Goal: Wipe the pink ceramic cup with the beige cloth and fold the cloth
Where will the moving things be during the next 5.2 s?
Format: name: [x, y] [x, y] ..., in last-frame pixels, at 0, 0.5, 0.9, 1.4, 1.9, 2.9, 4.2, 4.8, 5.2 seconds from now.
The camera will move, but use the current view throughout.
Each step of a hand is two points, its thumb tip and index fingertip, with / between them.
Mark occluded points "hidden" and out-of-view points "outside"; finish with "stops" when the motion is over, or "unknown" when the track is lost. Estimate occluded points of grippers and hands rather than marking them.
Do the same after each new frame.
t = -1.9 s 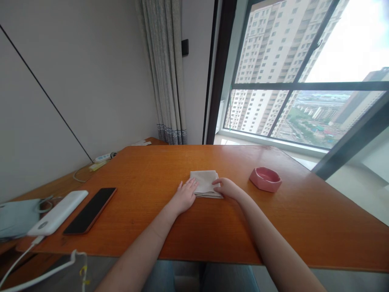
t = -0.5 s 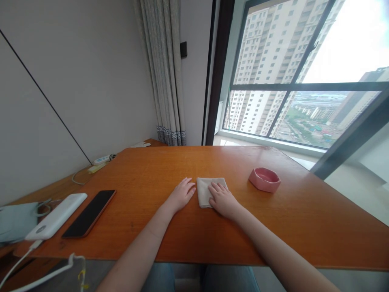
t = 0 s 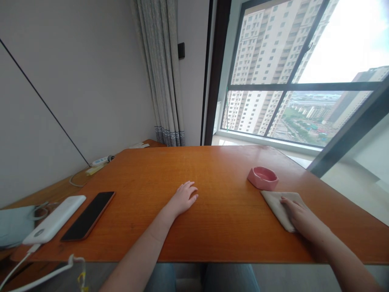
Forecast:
pink faceted ceramic cup: [263, 178] [263, 178] [263, 178] [263, 178] [230, 179] [161, 181] [129, 181] stops
beige cloth: [288, 209] [297, 210] [297, 210] [297, 210] [297, 210] [297, 210] [291, 207] [192, 209] [137, 209]
left hand: [198, 196]/[198, 191] [197, 196]/[200, 193] [194, 194]/[196, 196] [193, 194]/[195, 196] [194, 195]/[196, 196] [163, 195]/[160, 195] [156, 186]/[157, 182] [188, 205]/[190, 196] [132, 204]/[125, 186]
right hand: [292, 215]/[277, 202] [223, 199]/[214, 191] [196, 196]/[188, 191] [203, 199]/[197, 198] unknown

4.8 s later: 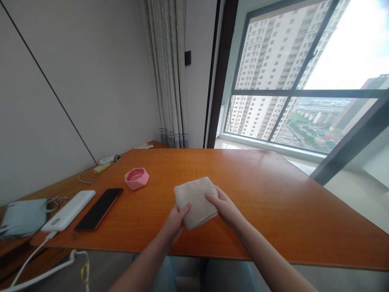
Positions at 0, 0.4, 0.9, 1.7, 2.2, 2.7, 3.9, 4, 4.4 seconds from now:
pink faceted ceramic cup: [137, 178] [137, 178] [137, 178] [137, 178] [137, 178] [137, 178] [138, 175] [139, 175] [162, 172]
beige cloth: [196, 202] [145, 203] [127, 210] [123, 206] stops
left hand: [191, 203]/[193, 195] [139, 200]/[133, 183] [114, 208]/[111, 198] [203, 194]/[207, 187] [206, 197]/[209, 195] [206, 197]/[208, 196] [144, 179]/[140, 177] [144, 180]/[141, 178] [166, 181]/[164, 181]
right hand: [206, 194]/[204, 188] [198, 202]/[198, 201] [198, 205]/[197, 207] [204, 189]/[199, 185] [206, 194]/[200, 189] [205, 194]/[200, 190] [199, 188]/[198, 191] [199, 188]/[198, 191] [207, 178]/[206, 185]

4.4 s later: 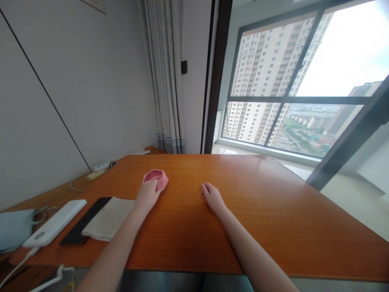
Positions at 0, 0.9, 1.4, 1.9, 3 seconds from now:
pink faceted ceramic cup: [156, 179] [200, 196] [199, 198] stops
beige cloth: [111, 218] [111, 218] [118, 219] [119, 219] [214, 177]
left hand: [161, 189]/[159, 189] [202, 211]/[202, 204] [109, 204]/[106, 203] [117, 205]/[112, 208] [192, 172]/[189, 176]
right hand: [202, 186]/[202, 192] [206, 189]/[202, 187] [206, 189]/[202, 187] [205, 188]/[202, 188] [220, 175]/[218, 172]

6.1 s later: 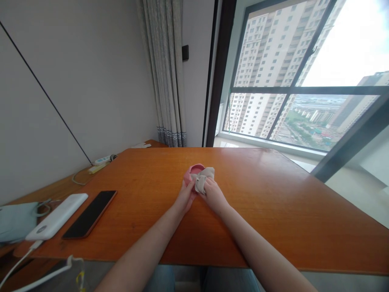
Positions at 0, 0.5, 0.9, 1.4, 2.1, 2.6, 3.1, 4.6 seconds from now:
beige cloth: [204, 179] [200, 180] [203, 180] [201, 181] [197, 184] [201, 181] stops
left hand: [197, 178]/[194, 170] [191, 174]/[192, 173] [197, 178]/[192, 170] [192, 175]/[193, 173] [189, 175]/[190, 173] [193, 176]/[190, 171] unknown

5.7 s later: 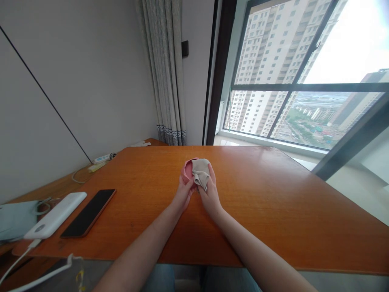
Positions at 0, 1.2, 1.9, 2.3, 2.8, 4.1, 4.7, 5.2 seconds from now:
pink faceted ceramic cup: [190, 172] [192, 177] [200, 188] [188, 177] [198, 184] [198, 181] [199, 183] [194, 176]
left hand: [196, 176]/[189, 165] [192, 175]/[182, 165] [193, 176]/[201, 176] [186, 172]/[186, 166] [188, 171]/[199, 170] [192, 173]/[198, 167] [192, 175]/[196, 171] unknown
right hand: [200, 184]/[199, 172] [201, 182]/[200, 168] [208, 176]/[203, 172] [199, 183]/[195, 170] [210, 175]/[206, 167] [209, 179]/[206, 168] [210, 174]/[206, 166] [200, 184]/[196, 172]

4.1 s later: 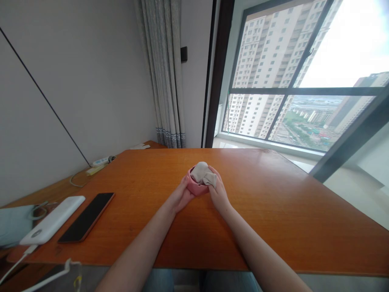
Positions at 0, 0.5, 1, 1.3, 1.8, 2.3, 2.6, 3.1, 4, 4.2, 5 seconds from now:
pink faceted ceramic cup: [197, 184] [198, 186] [193, 179] [190, 175] [192, 176] [203, 180] [202, 194] [195, 183] [198, 192] [196, 183] [197, 188]
beige cloth: [203, 174] [204, 172] [194, 176] [221, 173] [208, 176] [216, 174] [208, 177] [209, 175] [205, 173] [209, 174] [207, 172]
right hand: [208, 182]/[204, 171] [209, 177]/[205, 169] [199, 187]/[195, 175] [224, 172]/[223, 168] [207, 176]/[205, 169] [212, 174]/[210, 170] [207, 179]/[205, 176] [206, 176]/[204, 170] [207, 176]/[202, 175] [207, 176]/[204, 171] [206, 177]/[202, 174]

